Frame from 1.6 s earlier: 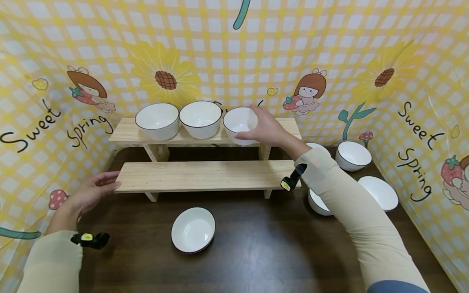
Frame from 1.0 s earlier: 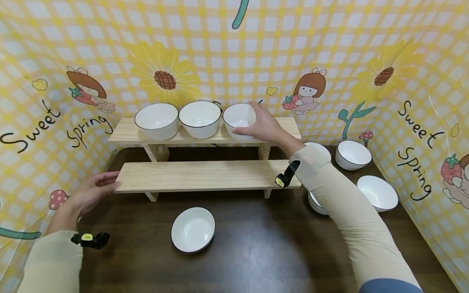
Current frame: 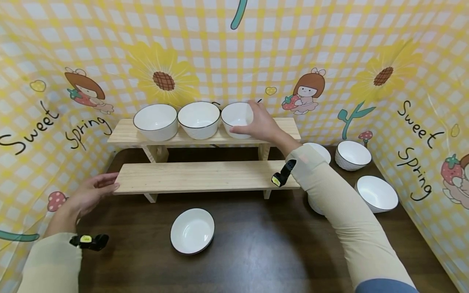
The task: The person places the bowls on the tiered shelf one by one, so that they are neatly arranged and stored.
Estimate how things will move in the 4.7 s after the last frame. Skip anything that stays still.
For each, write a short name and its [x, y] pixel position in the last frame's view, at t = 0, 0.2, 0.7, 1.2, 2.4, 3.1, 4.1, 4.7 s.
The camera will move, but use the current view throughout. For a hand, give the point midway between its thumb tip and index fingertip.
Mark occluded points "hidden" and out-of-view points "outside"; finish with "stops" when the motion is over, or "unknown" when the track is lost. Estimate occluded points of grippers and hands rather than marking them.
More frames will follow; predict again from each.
right hand: [229, 117] [229, 117] [231, 116] [233, 118] [248, 155] [241, 195] [199, 221] [188, 226]

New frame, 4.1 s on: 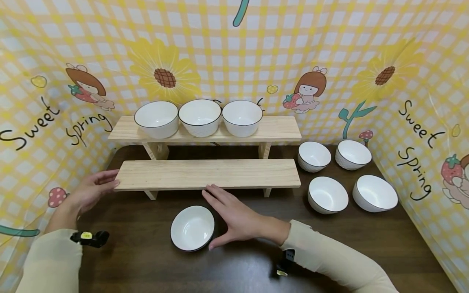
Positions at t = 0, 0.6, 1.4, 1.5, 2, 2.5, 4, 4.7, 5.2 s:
white bowl with dark rim: [193, 229] [193, 229] [192, 229] [192, 229] [192, 230] [193, 229] [238, 215] [263, 203] [273, 191]
right hand: [199, 218] [188, 224] [185, 227] [184, 227] [184, 227] [185, 226] [229, 213] [254, 200] [264, 188]

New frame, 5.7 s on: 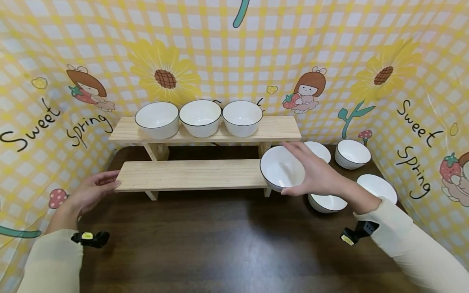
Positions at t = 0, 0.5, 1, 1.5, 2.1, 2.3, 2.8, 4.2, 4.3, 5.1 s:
white bowl with dark rim: [283, 169] [287, 145] [287, 127] [284, 122] stops
right hand: [273, 166] [278, 141] [278, 123] [275, 118] [274, 116] [273, 115] [273, 115] [277, 116] [279, 119] [300, 153]

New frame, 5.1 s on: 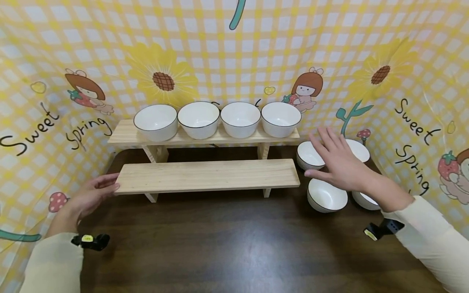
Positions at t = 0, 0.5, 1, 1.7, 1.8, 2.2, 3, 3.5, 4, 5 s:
white bowl with dark rim: [372, 195] [372, 195] [372, 195] [372, 195] [372, 195] [372, 191] [372, 192] [371, 192] [373, 189] [342, 179]
right hand: [298, 153] [325, 170] [352, 177] [371, 183] [372, 183] [369, 183] [365, 186] [365, 186] [366, 185] [335, 177]

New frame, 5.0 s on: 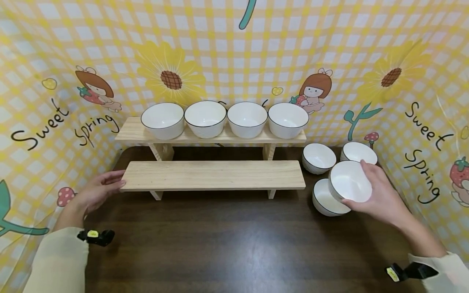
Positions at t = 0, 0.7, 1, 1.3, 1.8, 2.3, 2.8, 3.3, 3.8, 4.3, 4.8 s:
white bowl with dark rim: [350, 182] [299, 178] [277, 178] [255, 178] [224, 176] [202, 175] [179, 175] [163, 174] [153, 175] [151, 173] [149, 172]
right hand: [342, 180] [291, 176] [269, 176] [248, 176] [218, 173] [196, 172] [175, 171] [159, 170] [150, 171] [148, 169] [146, 168]

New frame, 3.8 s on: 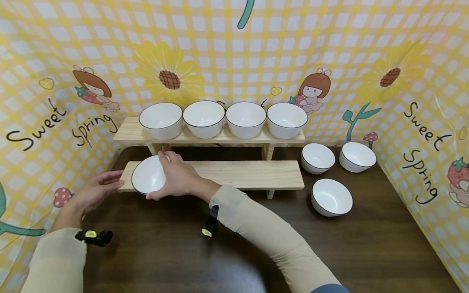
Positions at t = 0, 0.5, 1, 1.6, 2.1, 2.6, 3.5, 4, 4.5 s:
right hand: [148, 172] [146, 169] [144, 168] [142, 166] [151, 166] [162, 173] [220, 188] [261, 191] [296, 197]

